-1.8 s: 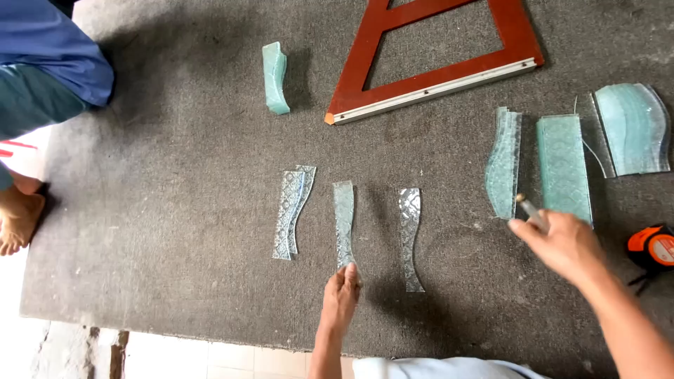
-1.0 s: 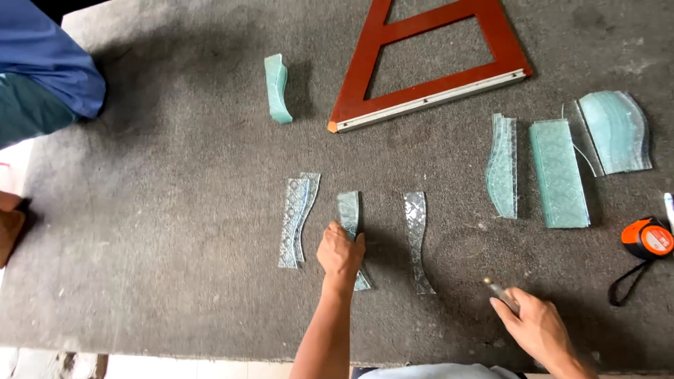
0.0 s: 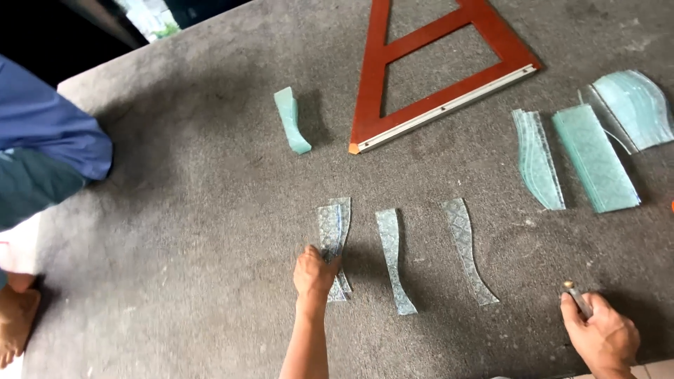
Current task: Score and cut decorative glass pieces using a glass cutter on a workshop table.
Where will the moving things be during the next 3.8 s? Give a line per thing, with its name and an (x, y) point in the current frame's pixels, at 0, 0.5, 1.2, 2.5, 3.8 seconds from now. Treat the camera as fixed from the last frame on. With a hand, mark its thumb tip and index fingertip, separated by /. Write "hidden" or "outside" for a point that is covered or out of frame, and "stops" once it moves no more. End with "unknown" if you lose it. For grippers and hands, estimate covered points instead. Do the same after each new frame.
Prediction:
glass cutter with brass end: (578, 300) (575, 307) (578, 316) (581, 317) (607, 252)
stack of wavy glass strips: (393, 259) (393, 259) (393, 259) (387, 239) (327, 220)
pair of blue-marked wavy glass strips: (335, 248) (339, 243) (336, 229) (335, 219) hidden
left hand: (338, 260)/(315, 256) (344, 256)/(325, 251) (362, 242)/(330, 242) (392, 239)/(371, 241) (338, 233)/(305, 231)
right hand: (565, 298)/(580, 312) (562, 306)/(579, 320) (563, 311)/(579, 324) (567, 312)/(585, 322) (591, 250)/(611, 258)

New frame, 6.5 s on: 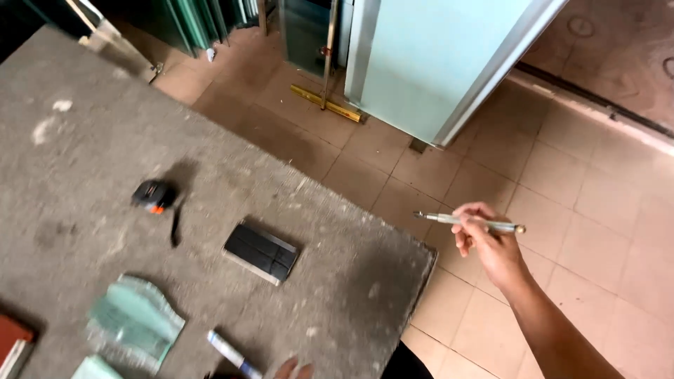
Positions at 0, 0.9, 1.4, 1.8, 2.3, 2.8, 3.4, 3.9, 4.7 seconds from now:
glass cutter with brass end: (471, 221) (388, 223) (334, 275) (276, 330) outside outside outside outside outside
left hand: (319, 360)/(314, 349) (369, 200)/(347, 202) (416, 255)/(394, 230) outside outside outside outside outside outside
right hand: (461, 216)/(452, 217) (384, 234)/(384, 233) (347, 283)/(343, 278) (340, 363)/(337, 353) outside outside outside stops

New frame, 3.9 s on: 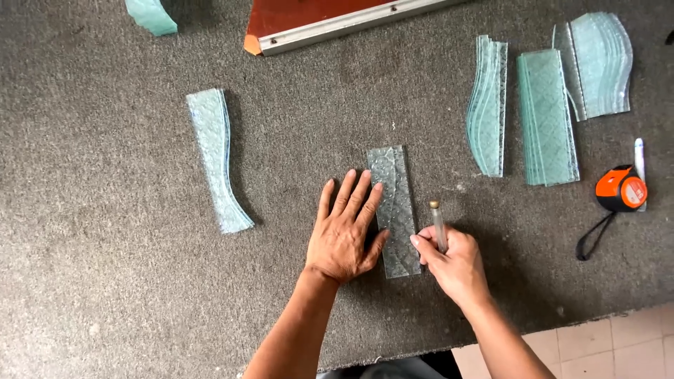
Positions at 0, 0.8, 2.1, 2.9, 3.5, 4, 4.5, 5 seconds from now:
glass cutter with brass end: (439, 226) (441, 227) (458, 174) (455, 180) (454, 182) (452, 198) (449, 220) (448, 242)
left hand: (388, 231)/(377, 181) (389, 234)/(378, 187) (397, 226)/(390, 179) stops
right hand: (413, 238)/(417, 242) (416, 238)/(421, 244) (426, 151)/(433, 162) (421, 154)/(429, 162) (422, 156)/(431, 167) (424, 170)/(432, 184) (424, 188)/(433, 202) (422, 207)/(429, 219)

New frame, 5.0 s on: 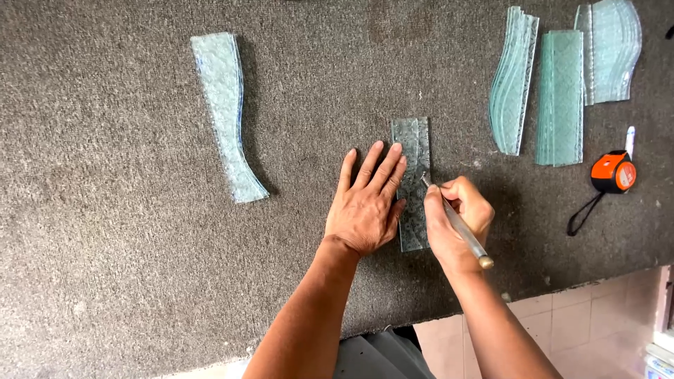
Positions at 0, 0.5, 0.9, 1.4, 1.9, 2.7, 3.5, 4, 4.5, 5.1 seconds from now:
glass cutter with brass end: (457, 222) (456, 241) (456, 258) (460, 269) (463, 276) (478, 283) (399, 214) (349, 344) (438, 276) (462, 263)
patterned glass strip: (413, 184) (414, 184) (415, 184) (416, 182) (414, 180) (409, 175) (381, 184) (309, 327) (378, 216) (432, 186)
left hand: (403, 203)/(402, 157) (403, 204)/(401, 157) (403, 203)/(402, 156) (402, 202)/(403, 155) (400, 202)/(403, 153) (395, 197)/(397, 148) (339, 300)/(339, 289) (249, 348)/(246, 333) (372, 302)/(370, 317) (435, 295)/(423, 329)
right hand: (432, 187)/(438, 199) (429, 203)/(436, 216) (428, 216)/(435, 229) (429, 232)/(439, 245) (431, 244)/(450, 256) (447, 264)/(458, 268) (393, 238)/(409, 237) (369, 332)/(375, 326) (407, 293)/(413, 303) (442, 280)/(445, 306)

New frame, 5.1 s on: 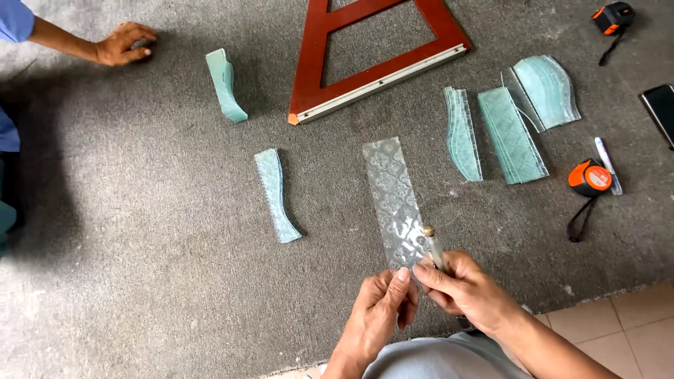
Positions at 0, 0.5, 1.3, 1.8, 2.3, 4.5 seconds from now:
glass cutter with brass end: (436, 255) (433, 238) (465, 177) (497, 165) (538, 154) (436, 248)
patterned glass strip: (395, 205) (397, 212) (335, 220) (335, 227) (336, 228) (269, 198)
patterned glass strip: hidden hidden hidden (505, 134) (509, 141) (417, 225)
left hand: (403, 270)/(411, 303) (400, 256)/(410, 293) (341, 260)/(349, 277) (343, 269)/(325, 287) (341, 239)/(324, 238) (278, 196)/(272, 201)
right hand: (421, 268)/(434, 291) (423, 257)/(433, 278) (453, 188)/(463, 206) (479, 179)/(500, 194) (511, 175)/(540, 167) (425, 262)/(453, 246)

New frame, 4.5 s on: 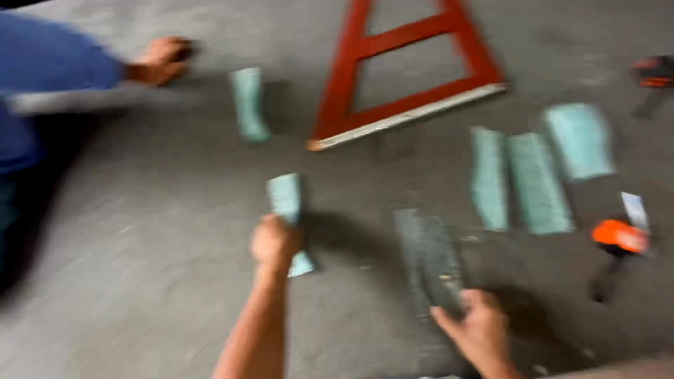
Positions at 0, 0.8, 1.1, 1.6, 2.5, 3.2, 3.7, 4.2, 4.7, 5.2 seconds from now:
glass cutter with brass end: (455, 294) (481, 289) (485, 287) (491, 288) (486, 287) (528, 320) (566, 351) (528, 264) (502, 244) (497, 239)
patterned glass strip: (437, 268) (446, 261) (450, 261) (454, 260) (450, 261) (459, 266) (465, 271) (461, 273) (457, 269) (455, 266)
left hand: (297, 222)/(291, 226) (445, 279)/(439, 239) (450, 287)/(442, 241) stops
right hand: (443, 308)/(473, 293) (468, 298)/(481, 294) (469, 302)/(483, 301) (473, 300)/(487, 299) (475, 297)/(487, 300) unknown

